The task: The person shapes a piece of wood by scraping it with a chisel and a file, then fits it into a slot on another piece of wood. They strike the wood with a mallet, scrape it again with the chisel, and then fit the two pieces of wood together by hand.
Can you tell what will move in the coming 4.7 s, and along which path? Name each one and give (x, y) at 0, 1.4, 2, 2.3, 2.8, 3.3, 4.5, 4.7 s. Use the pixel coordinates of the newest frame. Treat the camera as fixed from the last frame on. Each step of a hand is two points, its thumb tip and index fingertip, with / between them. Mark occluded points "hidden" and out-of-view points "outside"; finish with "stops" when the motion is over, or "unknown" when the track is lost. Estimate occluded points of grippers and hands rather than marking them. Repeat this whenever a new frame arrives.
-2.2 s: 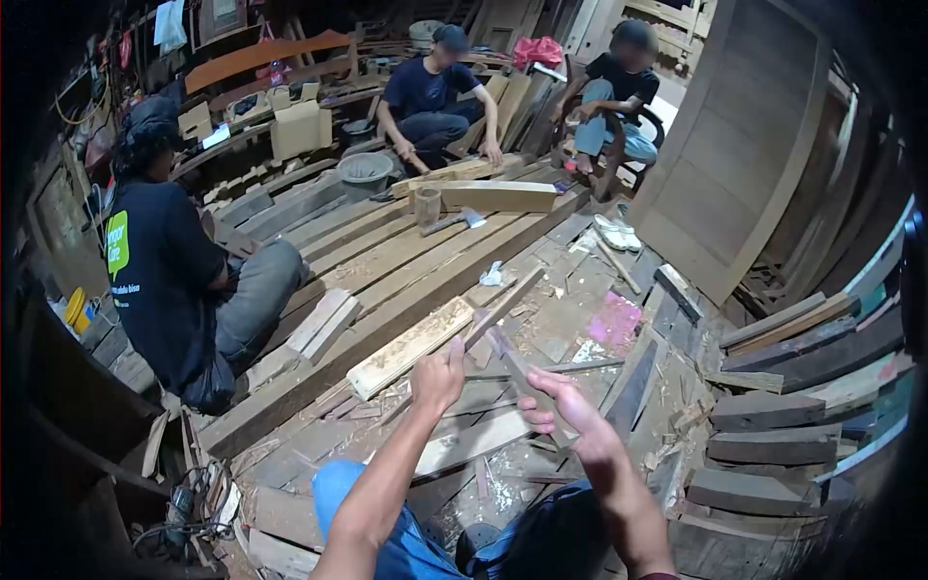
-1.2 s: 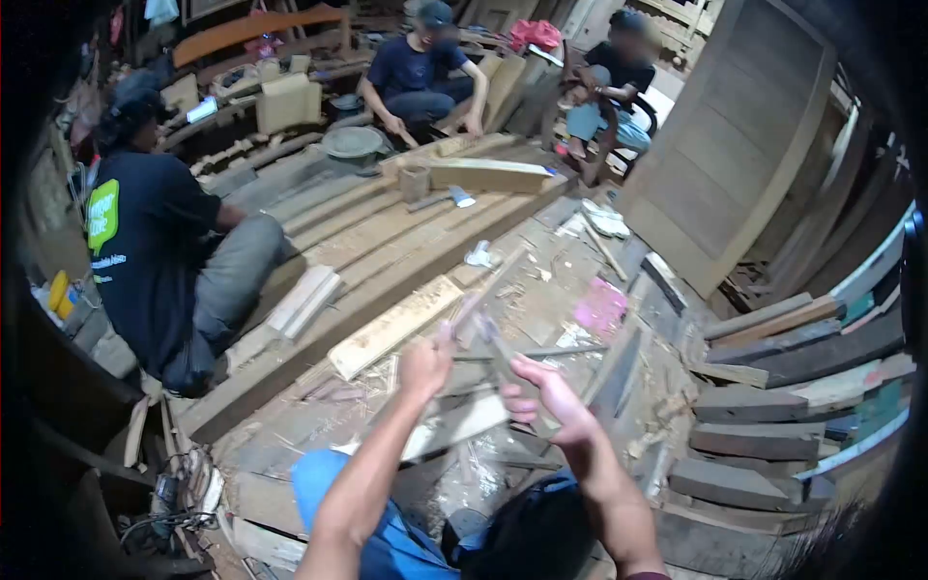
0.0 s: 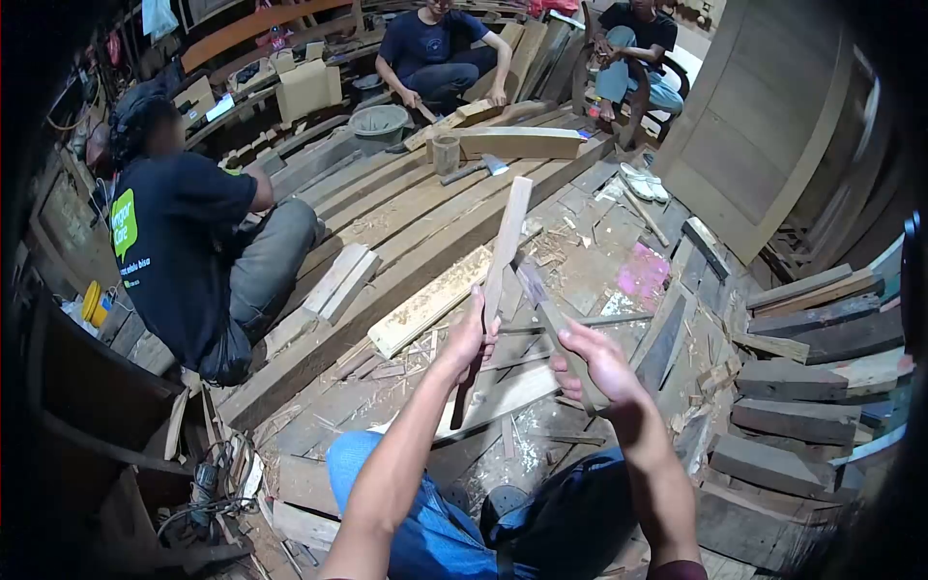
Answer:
notched wooden slat: (490, 297) (502, 307) (504, 309) (503, 306) (509, 307) (510, 306) (499, 303) (499, 306)
flat brown file stick: (558, 329) (565, 356) (565, 355) (566, 350) (564, 347) (566, 344) (546, 361) (546, 362)
left hand: (476, 283)/(492, 331) (495, 303)/(490, 335) (494, 307)/(488, 336) (491, 304)/(489, 334) (498, 309)/(496, 338) (500, 308)/(497, 336) (484, 301)/(483, 335) (488, 302)/(486, 334)
right hand: (563, 335)/(548, 317) (561, 341)/(548, 336) (565, 335)/(548, 339) (572, 330)/(548, 337) (572, 326)/(551, 332) (572, 321)/(550, 323) (545, 340)/(527, 342) (543, 344)/(525, 335)

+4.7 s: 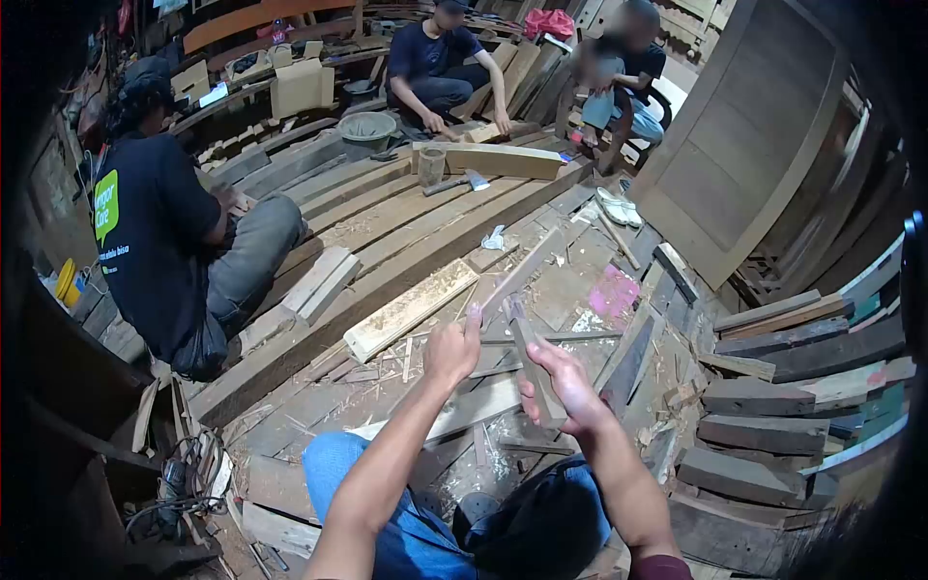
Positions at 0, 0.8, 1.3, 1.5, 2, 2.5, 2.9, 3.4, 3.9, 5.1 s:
notched wooden slat: (486, 312) (489, 312) (492, 303) (480, 300) (475, 300) (488, 304) (486, 299) (492, 294) (481, 279) (349, 284)
flat brown file stick: (534, 362) (538, 361) (538, 357) (528, 357) (527, 354) (540, 355) (538, 351) (536, 336) (535, 332) (522, 348)
left hand: (477, 307)/(470, 339) (481, 310)/(476, 333) (479, 306)/(474, 334) (470, 297)/(468, 331) (463, 295)/(464, 328) (474, 301)/(470, 334) (476, 299)/(473, 326) (476, 294)/(476, 334) (467, 277)/(475, 325) (315, 258)/(353, 271)
right hand: (532, 346)/(514, 337) (533, 344)/(523, 328) (533, 344)/(523, 324) (529, 347)/(519, 324) (528, 355)/(519, 331) (538, 346)/(524, 326) (535, 345)/(525, 322) (539, 348)/(532, 322) (545, 349)/(533, 319) (525, 384)/(529, 346)

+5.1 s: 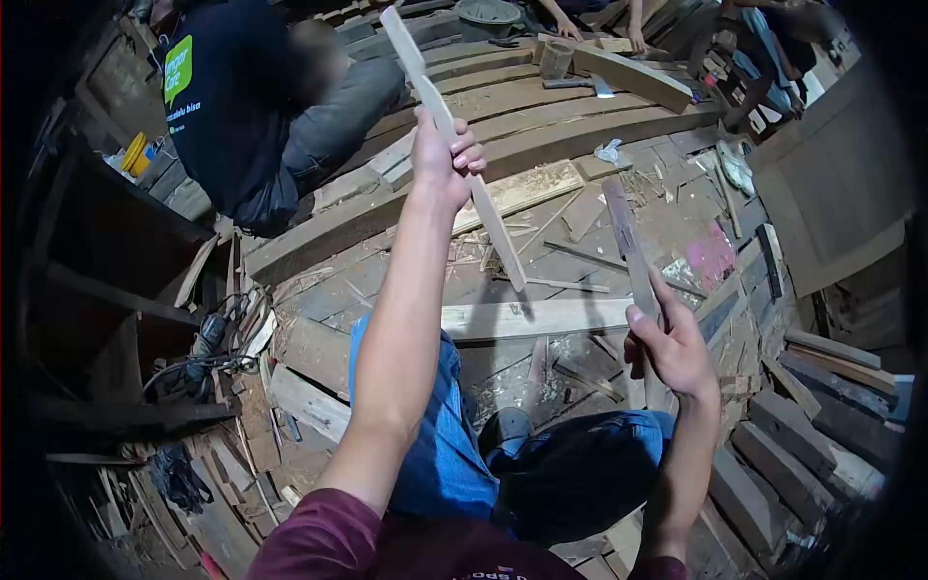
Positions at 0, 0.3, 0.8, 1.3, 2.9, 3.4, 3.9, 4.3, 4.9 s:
notched wooden slat: (451, 142) (454, 159) (454, 163) (445, 158) hidden hidden hidden hidden hidden
flat brown file stick: (637, 268) (637, 272) (640, 275) (645, 267) hidden (642, 239) (646, 238) (618, 291) (621, 304)
left hand: (415, 107)/(459, 128) (408, 122)/(449, 132) (405, 129)/(444, 134) (365, 134)/(424, 145) unknown

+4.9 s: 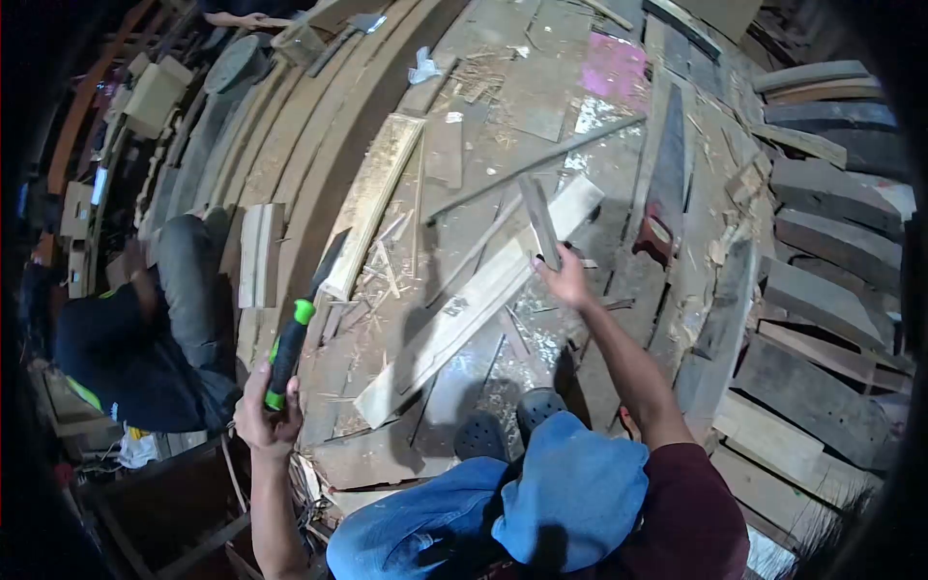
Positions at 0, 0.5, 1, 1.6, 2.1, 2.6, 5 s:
flat brown file stick: (542, 226) (626, 408) (625, 345) stops
green and black handled blade tool: (299, 319) (481, 256) (607, 294) (542, 264) (586, 327) (611, 327) hidden
small thin wooden stick: (496, 275) (496, 275) (496, 275) (496, 275) (496, 275) (516, 265) (557, 272)
left hand: (290, 379)/(262, 362) (447, 313)/(445, 282) (575, 336)/(579, 311) (517, 314)/(513, 288) (572, 358)/(575, 331) (523, 278)/(502, 262) (543, 281)/(536, 277)
right hand: (539, 265)/(548, 251) (635, 378)/(645, 384) (628, 334)/(632, 331) (618, 365)/(623, 376) (600, 310)/(585, 318) (598, 327)/(604, 327) (596, 358)/(595, 350)

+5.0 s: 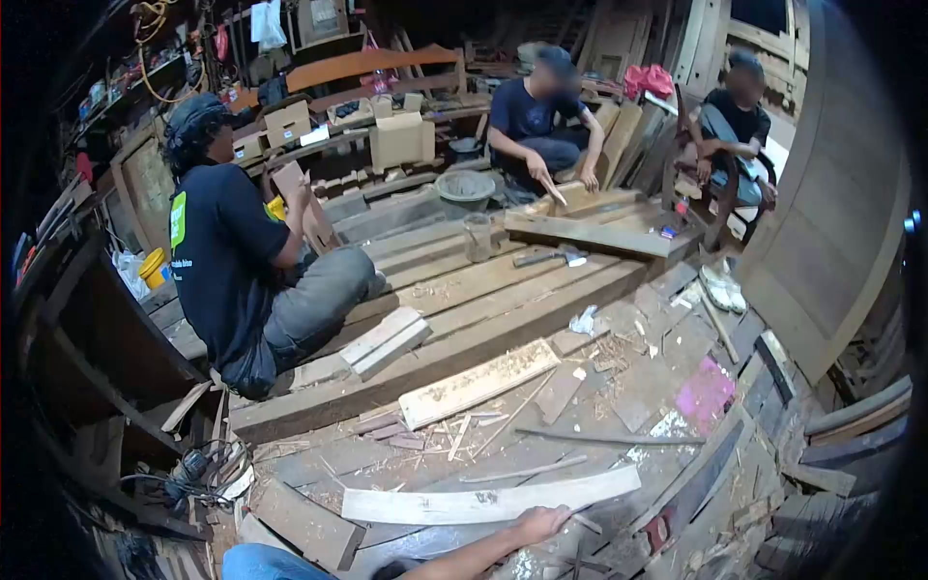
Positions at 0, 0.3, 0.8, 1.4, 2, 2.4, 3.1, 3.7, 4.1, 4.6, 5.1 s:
green and black handled blade tool: hidden outside outside outside outside outside outside outside (568, 569) outside outside
small thin wooden stick: (577, 518) (507, 547) (514, 564) (509, 561) (510, 560) (512, 563) stops
left hand: (568, 516)/(564, 512) (508, 554)/(507, 546) (504, 572)/(496, 563) (501, 572)/(501, 563) (502, 570)/(502, 564) stops
right hand: outside/(567, 579) outside outside outside outside outside outside outside (562, 576)/outside outside outside

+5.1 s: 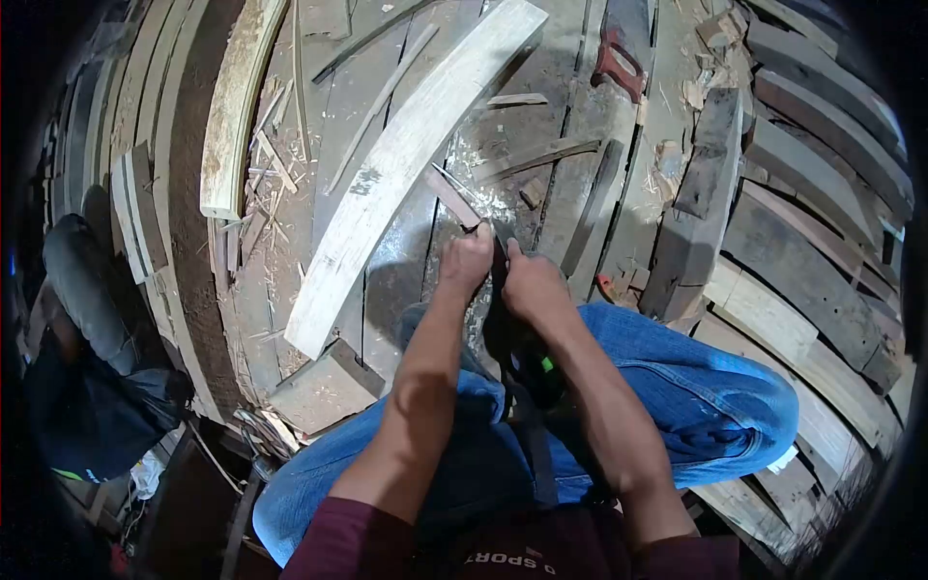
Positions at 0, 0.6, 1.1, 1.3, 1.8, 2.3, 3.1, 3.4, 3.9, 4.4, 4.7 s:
green and black handled blade tool: (529, 333) (540, 329) (528, 344) (510, 354) (498, 338) (513, 342) (538, 305) (538, 326) (495, 355) stops
right hand: (516, 269)/(517, 242) (522, 266)/(519, 240) (510, 273)/(516, 249) (499, 283)/(511, 250) (494, 281)/(513, 239) (504, 278)/(507, 240) (511, 255)/(508, 241) (515, 272)/(505, 235) (490, 299)/(498, 250) (494, 293)/(505, 249) (496, 302)/(505, 251)

